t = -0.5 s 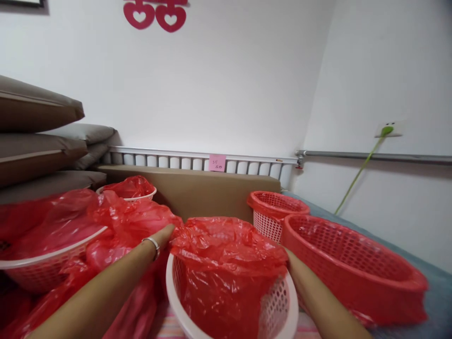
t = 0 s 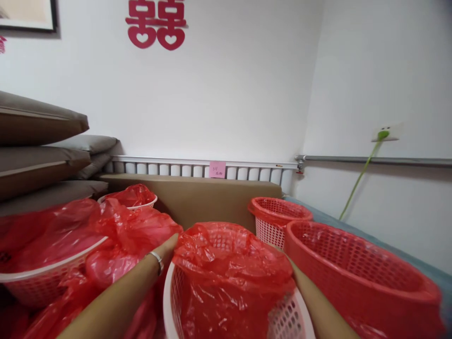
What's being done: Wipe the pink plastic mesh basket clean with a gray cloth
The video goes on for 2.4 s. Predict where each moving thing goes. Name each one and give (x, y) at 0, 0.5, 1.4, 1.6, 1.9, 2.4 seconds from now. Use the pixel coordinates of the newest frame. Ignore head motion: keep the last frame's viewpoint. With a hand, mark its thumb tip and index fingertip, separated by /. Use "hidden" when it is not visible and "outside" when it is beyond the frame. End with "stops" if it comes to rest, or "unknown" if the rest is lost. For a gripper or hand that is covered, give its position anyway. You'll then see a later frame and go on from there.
red plastic bag: (230, 268) (226, 278) (225, 288) (221, 289) (220, 297) (218, 304)
left hand: (195, 241)/(189, 246) (169, 264)/(170, 259) (198, 305)/(200, 316) (187, 333)/outside outside outside

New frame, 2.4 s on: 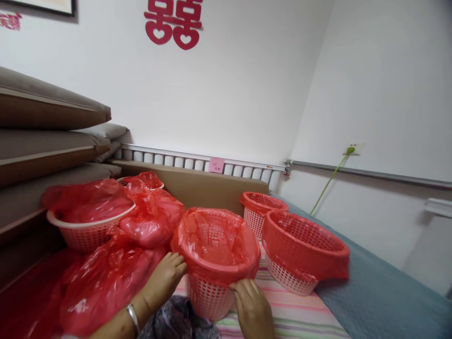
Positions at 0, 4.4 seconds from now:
red plastic bag: (217, 247) (256, 319)
pink mesh basket: (213, 282) outside
left hand: (188, 269)/(187, 276) outside
right hand: (240, 290)/(232, 290) (214, 297)/(215, 293)

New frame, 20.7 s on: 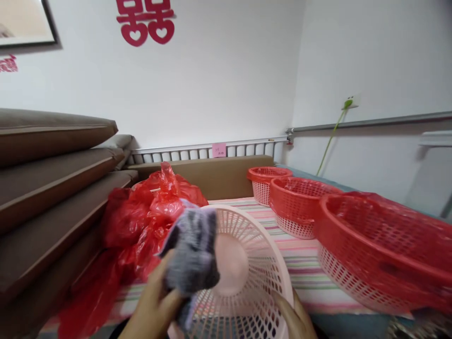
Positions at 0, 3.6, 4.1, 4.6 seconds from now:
pink mesh basket: (237, 273) (270, 295) (243, 282) (230, 250)
gray cloth: (192, 252) (236, 275) (235, 261) (227, 261)
left hand: (180, 283)/(179, 253) (214, 278)/(216, 254) (203, 278)/(205, 270) (202, 252)/(206, 249)
right hand: (273, 290)/(268, 275) (242, 289)/(241, 278) (227, 245)/(230, 241) unknown

